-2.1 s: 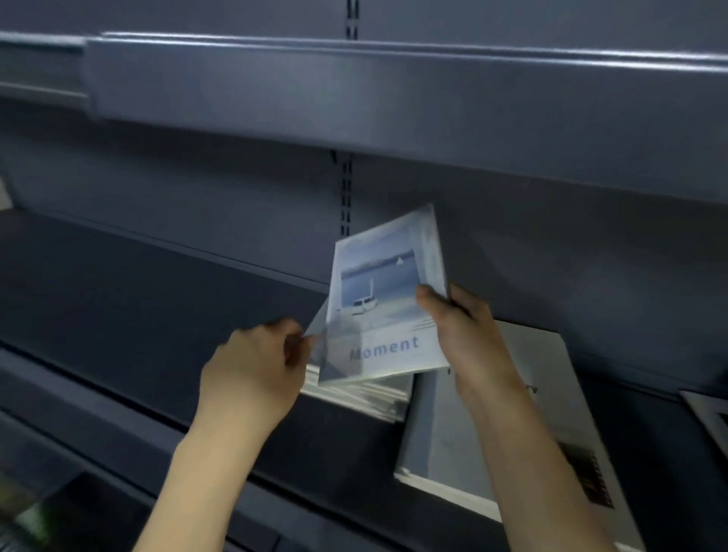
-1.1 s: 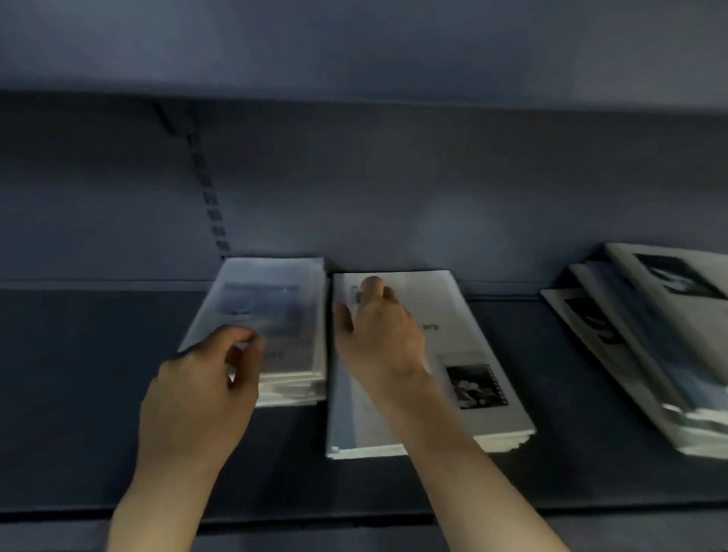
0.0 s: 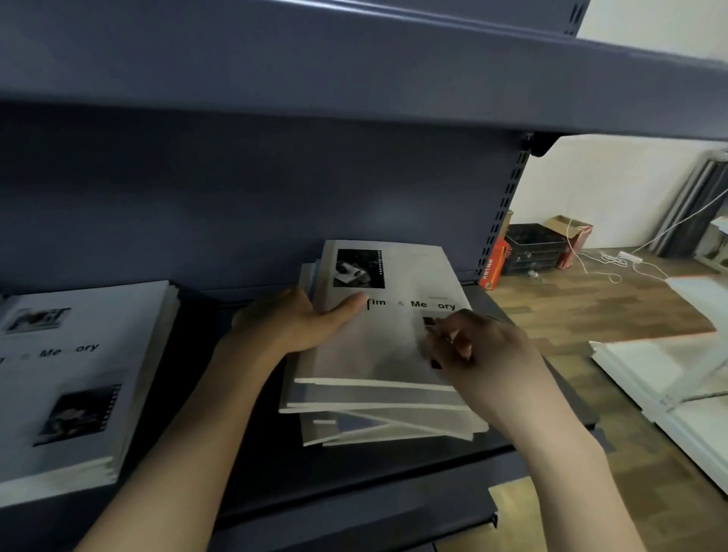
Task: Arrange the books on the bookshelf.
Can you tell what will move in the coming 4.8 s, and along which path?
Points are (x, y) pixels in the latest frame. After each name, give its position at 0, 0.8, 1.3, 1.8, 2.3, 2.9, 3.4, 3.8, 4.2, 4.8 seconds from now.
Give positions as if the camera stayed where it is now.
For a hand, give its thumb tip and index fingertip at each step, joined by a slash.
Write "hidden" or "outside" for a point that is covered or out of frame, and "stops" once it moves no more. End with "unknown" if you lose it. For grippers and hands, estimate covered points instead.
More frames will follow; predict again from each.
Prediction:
'Time & Memory' book with beige spine: (381, 313) (290, 338) (259, 322) (260, 325) (242, 335) (68, 380) outside (47, 381) stops
small book with yellow and blue starry cover: hidden (400, 290) (400, 290) (397, 288) (394, 271) (251, 290) (199, 323) (220, 319) (213, 294) (10, 277)
left hand: (372, 293)/(315, 310) (238, 309)/(244, 289) (195, 302)/(192, 285) (198, 310)/(196, 295) (183, 330)/(177, 318) outside outside outside outside outside
right hand: (431, 326)/(434, 328) (416, 302)/(447, 303) (387, 304)/(434, 298) (380, 302)/(438, 302) (413, 277)/(430, 282) (269, 270)/(269, 261) (155, 297)/(173, 274) (155, 290)/(177, 254) (128, 262)/(138, 231) outside

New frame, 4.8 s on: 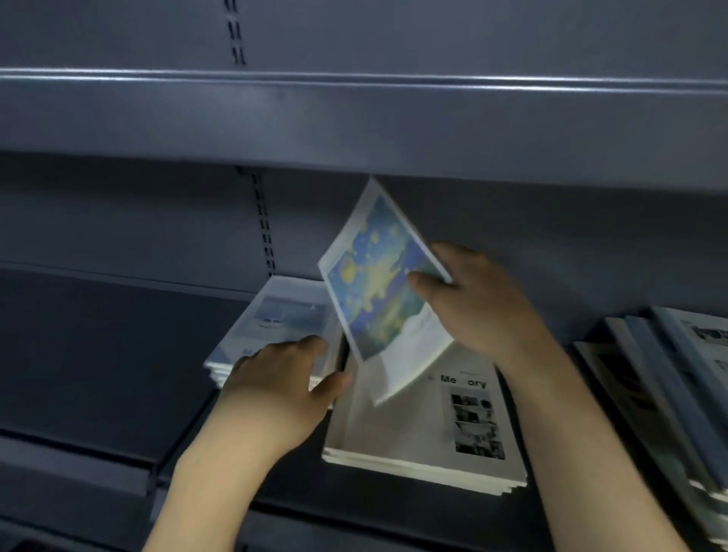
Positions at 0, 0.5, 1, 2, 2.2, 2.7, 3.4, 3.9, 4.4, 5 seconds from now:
small book with yellow and blue starry cover: (381, 287) (286, 315) (266, 320) stops
'Time & Memory' book with blue spine: (705, 347) (705, 347) (705, 347) (705, 347) (705, 347) outside outside (683, 391) (669, 384) (593, 368)
left hand: (353, 353)/(336, 335) (242, 371)/(240, 340) (254, 371)/(256, 334) (702, 390)/(663, 387) outside/(703, 375) outside/(689, 377) (620, 326)/(624, 317) (589, 339)/(569, 328) (582, 331)/(563, 323) (518, 315)/(525, 314)
right hand: (407, 262)/(416, 269) (313, 303)/(322, 310) (318, 322)/(341, 324) outside outside outside outside outside outside outside

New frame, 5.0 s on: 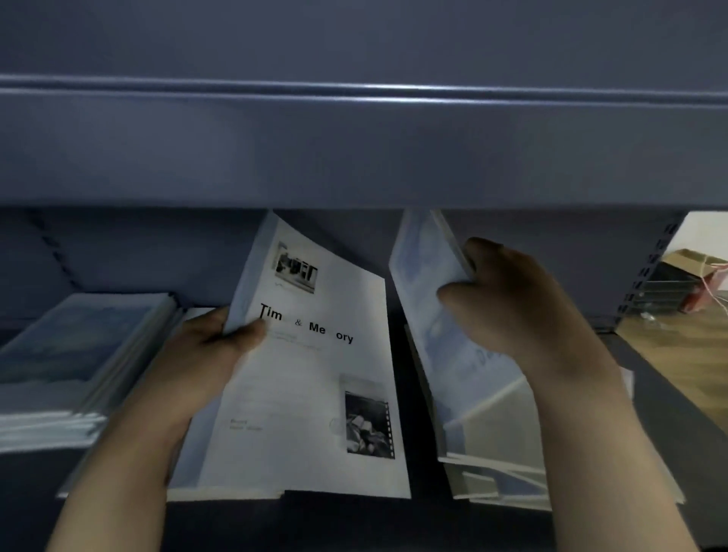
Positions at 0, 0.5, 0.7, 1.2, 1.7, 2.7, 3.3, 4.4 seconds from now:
'Time & Memory' book with blue spine: (301, 364) (200, 382) (207, 389) (204, 395) stops
small blue 'fine Day' book: (449, 319) (340, 358) (329, 365) (311, 362) (199, 335) (88, 341) (106, 323) (106, 323)
'Time & Memory' book with blue spine: (500, 427) (500, 427) (500, 427) (500, 427) (500, 427) (500, 427) (500, 427) (522, 384)
left hand: (269, 316)/(273, 315) (163, 345)/(169, 345) (172, 356)/(153, 376) (183, 364)/(149, 354) (90, 337)/(88, 335) outside (19, 357)/(36, 366) (501, 373)/(441, 349)
right hand: (456, 284)/(473, 284) (345, 330)/(355, 330) (335, 333)/(336, 335) (323, 323)/(318, 326) (180, 290)/(208, 290) (85, 327)/(125, 354) (147, 335)/(185, 337) (554, 383)/(554, 384)

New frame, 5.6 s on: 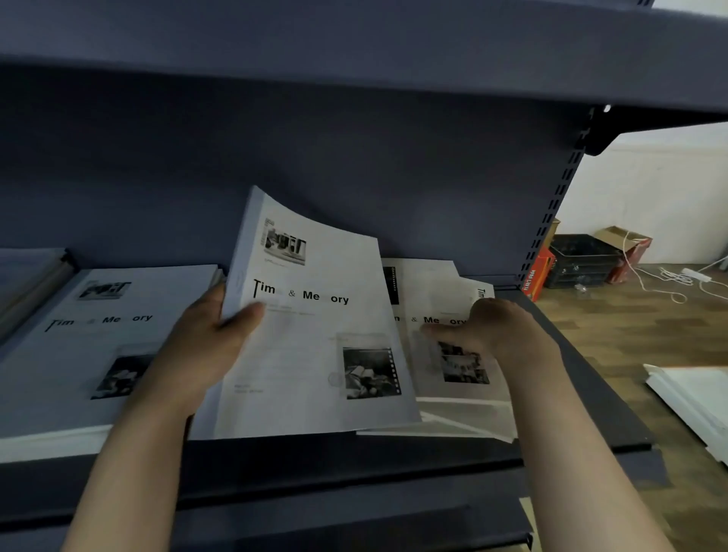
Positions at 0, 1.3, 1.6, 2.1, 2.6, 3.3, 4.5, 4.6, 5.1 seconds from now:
'Time & Memory' book with blue spine: (309, 330) (93, 335) (70, 337) (92, 345) (96, 352) (96, 352) hidden hidden hidden
'Time & Memory' book with beige spine: (435, 330) (277, 288) (247, 291) (210, 282) (153, 260) (126, 249) (109, 335) stops
left hand: (263, 300)/(266, 284) (49, 316)/(55, 314) (31, 316)/(40, 300) (48, 318)/(27, 326) (50, 318)/(52, 329) (78, 334)/(108, 317) (86, 304)/(95, 296) (138, 294)/(145, 284) (388, 300)/(356, 306)
right hand: (418, 325)/(473, 337) (289, 251)/(279, 253) (252, 247)/(247, 230) (222, 237)/(215, 242) (153, 194)/(155, 201) (147, 200)/(127, 198) (205, 301)/(226, 315) (238, 291)/(252, 310) (418, 316)/(427, 329)

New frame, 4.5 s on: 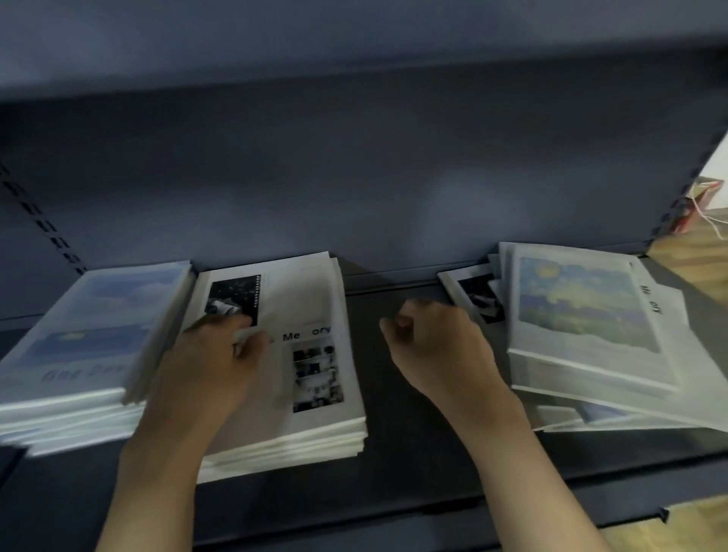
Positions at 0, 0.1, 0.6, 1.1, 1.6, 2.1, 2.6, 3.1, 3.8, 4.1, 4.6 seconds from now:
small book with yellow and blue starry cover: (584, 313) (584, 313) (584, 313) (591, 312) (591, 313) (587, 303) (570, 307) (480, 286) (223, 296) (187, 315) (71, 341)
white book with vertical 'Time & Memory' title: (643, 364) (643, 364) (643, 364) (643, 364) (643, 364) (711, 348) (697, 330) (675, 310) (500, 308) (442, 322) (289, 335)
left hand: (262, 320)/(259, 310) (314, 305)/(308, 293) (561, 287)/(513, 296) (577, 307)/(499, 274) (581, 307)/(499, 280) (543, 279)/(526, 286) (528, 284)/(500, 293) (419, 262)/(421, 272) (193, 269)/(189, 286) (144, 287)/(147, 307) (34, 317)/(26, 342)
right hand: (382, 307)/(396, 319) (421, 294)/(432, 312) (614, 304)/(614, 316) (691, 313)/(691, 325) (704, 331)/outside (636, 316)/(662, 310) (654, 299)/(646, 308) (608, 234)/(615, 251) (477, 188)/(474, 187) (432, 196)/(418, 175) (314, 276)/(308, 279)

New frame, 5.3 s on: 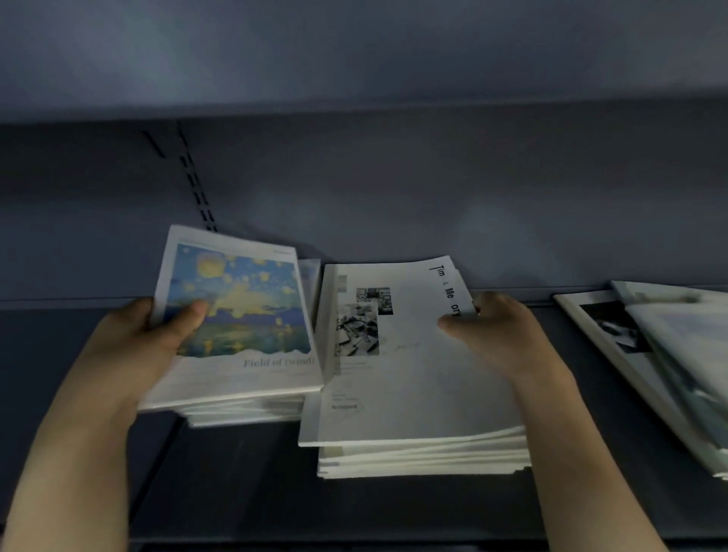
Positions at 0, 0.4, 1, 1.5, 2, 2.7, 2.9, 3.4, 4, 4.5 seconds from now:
small book with yellow and blue starry cover: (237, 316) (246, 299) (258, 312) (258, 312) hidden hidden hidden hidden hidden hidden
small blue 'fine Day' book: (696, 347) (696, 347) (696, 347) (696, 347) (696, 347) (709, 373) (686, 367) (676, 365) (679, 370) (674, 374)
left hand: (211, 298)/(202, 315) (231, 281)/(222, 274) (226, 293)/(182, 306) (423, 282)/(383, 284) outside/(659, 371) outside/(664, 336) (711, 324)/(659, 326) (706, 323)/(660, 329) (699, 329)/(663, 340) (690, 337)/(653, 344)
right hand: (446, 319)/(453, 328) (446, 315)/(457, 299) (431, 322)/(424, 314) (610, 356)/(582, 352) outside outside outside outside outside outside

